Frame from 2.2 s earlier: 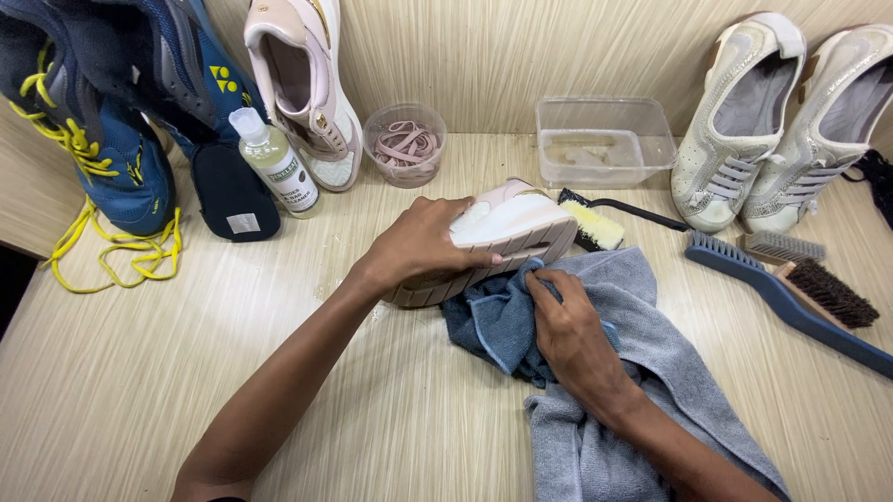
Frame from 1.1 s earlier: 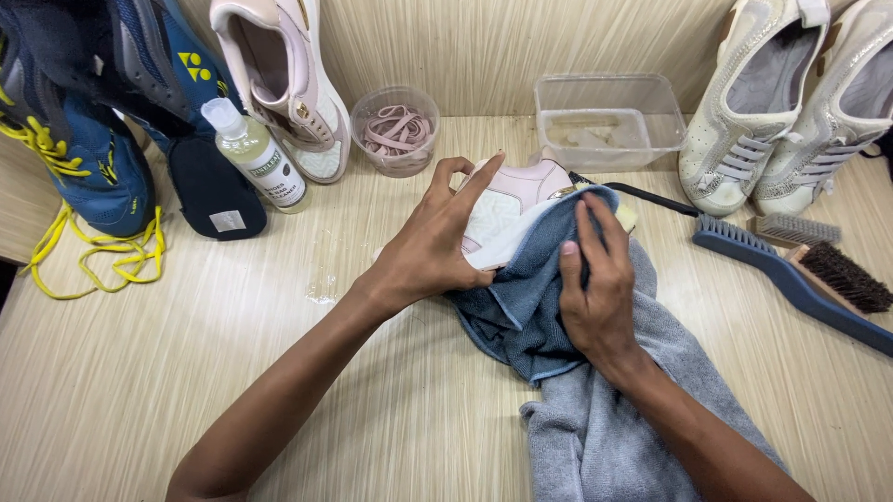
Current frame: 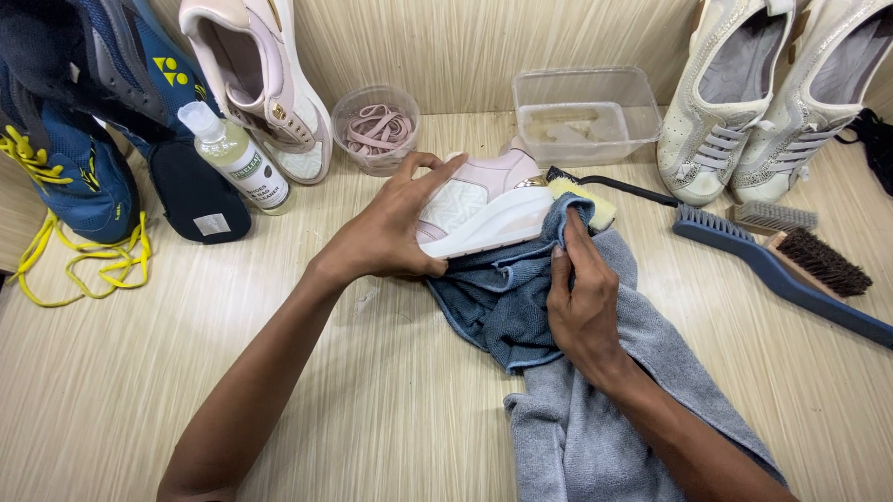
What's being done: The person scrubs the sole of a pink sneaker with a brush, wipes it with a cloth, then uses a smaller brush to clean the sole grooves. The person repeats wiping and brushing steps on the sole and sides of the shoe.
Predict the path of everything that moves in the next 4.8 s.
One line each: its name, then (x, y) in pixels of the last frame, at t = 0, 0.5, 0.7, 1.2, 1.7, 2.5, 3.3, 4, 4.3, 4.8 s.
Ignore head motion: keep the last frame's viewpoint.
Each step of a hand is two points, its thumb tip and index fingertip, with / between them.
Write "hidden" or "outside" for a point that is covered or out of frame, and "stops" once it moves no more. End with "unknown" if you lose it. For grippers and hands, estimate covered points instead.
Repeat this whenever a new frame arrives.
pink and white sneaker: (474, 212) (432, 163) (444, 174) (472, 218) (466, 174) (489, 253) (471, 275) (475, 244) (485, 243) (496, 242)
dark blue cloth: (509, 293) (465, 332) stops
light gray towel: (621, 390) (603, 407) (634, 383) (618, 324) (631, 322) (598, 335) (581, 318) (572, 307) (589, 324) (579, 328)
left hand: (434, 270)/(463, 158) (381, 234)/(403, 80) (405, 253)/(422, 93) (458, 286)/(481, 156) (424, 246)/(438, 117) (454, 220)/(507, 264) (447, 208)/(498, 243) (421, 205)/(489, 197) (439, 200)/(483, 220) (446, 199)/(466, 203)
right hand: (563, 246)/(561, 208) (607, 351)/(618, 263) (693, 325)/(721, 256) (493, 268)/(484, 213) (635, 237)/(639, 188) (498, 365)/(460, 324) (512, 335)/(486, 290) (503, 286)/(486, 210) (482, 363)/(532, 238) (556, 281)/(567, 262)

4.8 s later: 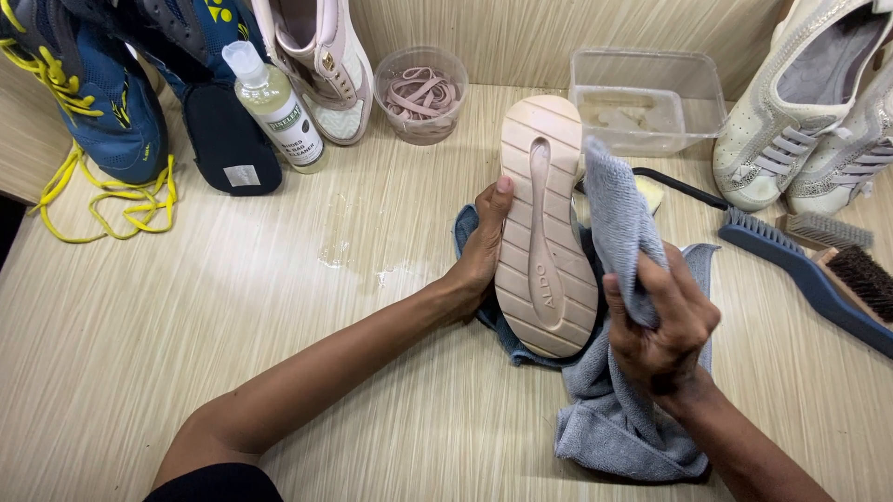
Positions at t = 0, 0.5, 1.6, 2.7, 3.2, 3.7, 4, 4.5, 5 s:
light gray towel: (631, 328) (636, 368) (622, 357) (592, 363) (596, 354) (587, 338) (583, 343) (581, 334) (590, 339)
left hand: (501, 175)/(512, 183) (496, 182)/(517, 194) (496, 188)/(511, 189) (528, 213)/(511, 182) (524, 219)/(506, 181) (522, 222)/(507, 183) (521, 223)/(503, 180) (522, 217)/(515, 181) (528, 217)/(510, 181)
right hand: (607, 275)/(621, 257) (594, 446)/(548, 387) (517, 326)/(517, 266) (550, 310)/(567, 326) (564, 243)/(550, 252) (600, 222)/(607, 210) (591, 258)/(579, 201) (600, 248)/(537, 216) (556, 257)/(559, 204)

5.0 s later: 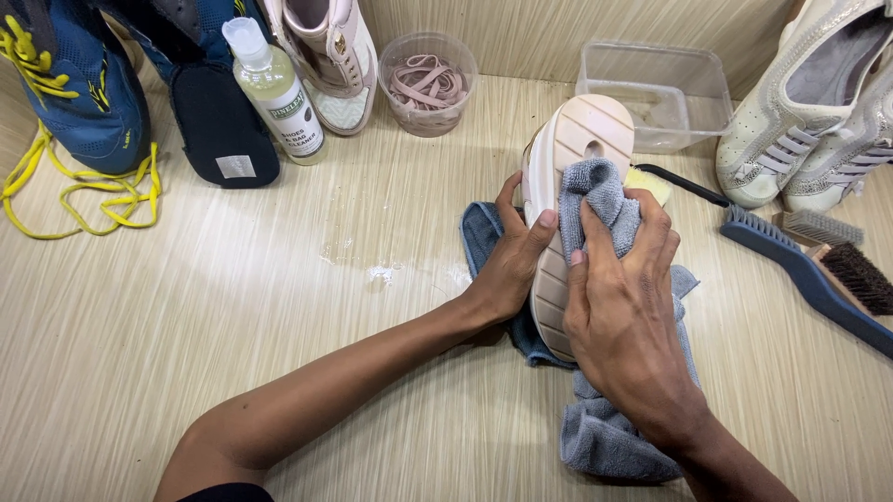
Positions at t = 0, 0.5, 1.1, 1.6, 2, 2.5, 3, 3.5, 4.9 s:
pink and white sneaker: (575, 223) (578, 225) (564, 225) (571, 229) (584, 244) (577, 245) (588, 246) (551, 230) (597, 164)
light gray towel: (621, 335) (618, 352) (639, 331) (629, 324) (658, 337) (696, 318) (683, 338) (796, 408) (796, 408)
left hand: (550, 210)/(522, 173) (550, 211)/(523, 176) (543, 215)/(513, 176) (558, 214)/(532, 175) (562, 226)/(540, 182) (558, 224)/(537, 182) (561, 226)/(543, 185) (516, 185)/(540, 193) (558, 251)/(572, 79)
right hand: (583, 251)/(584, 196) (622, 324)/(590, 280) (588, 205)/(576, 153) (590, 229)/(596, 173) (638, 272)/(601, 255) (619, 190)/(627, 166) (644, 257)/(622, 246) (687, 200)/(677, 153) (754, 121)/(588, 134)

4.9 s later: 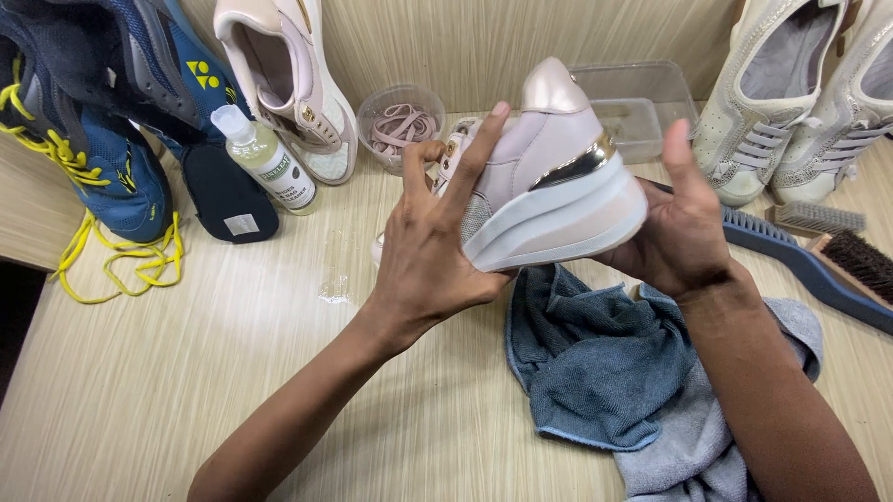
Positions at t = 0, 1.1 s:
pink and white sneaker: (537, 188) (489, 253)
left hand: (516, 272)/(489, 120) (476, 245)/(497, 192)
right hand: (671, 132)/(536, 159) (553, 208)/(554, 159)

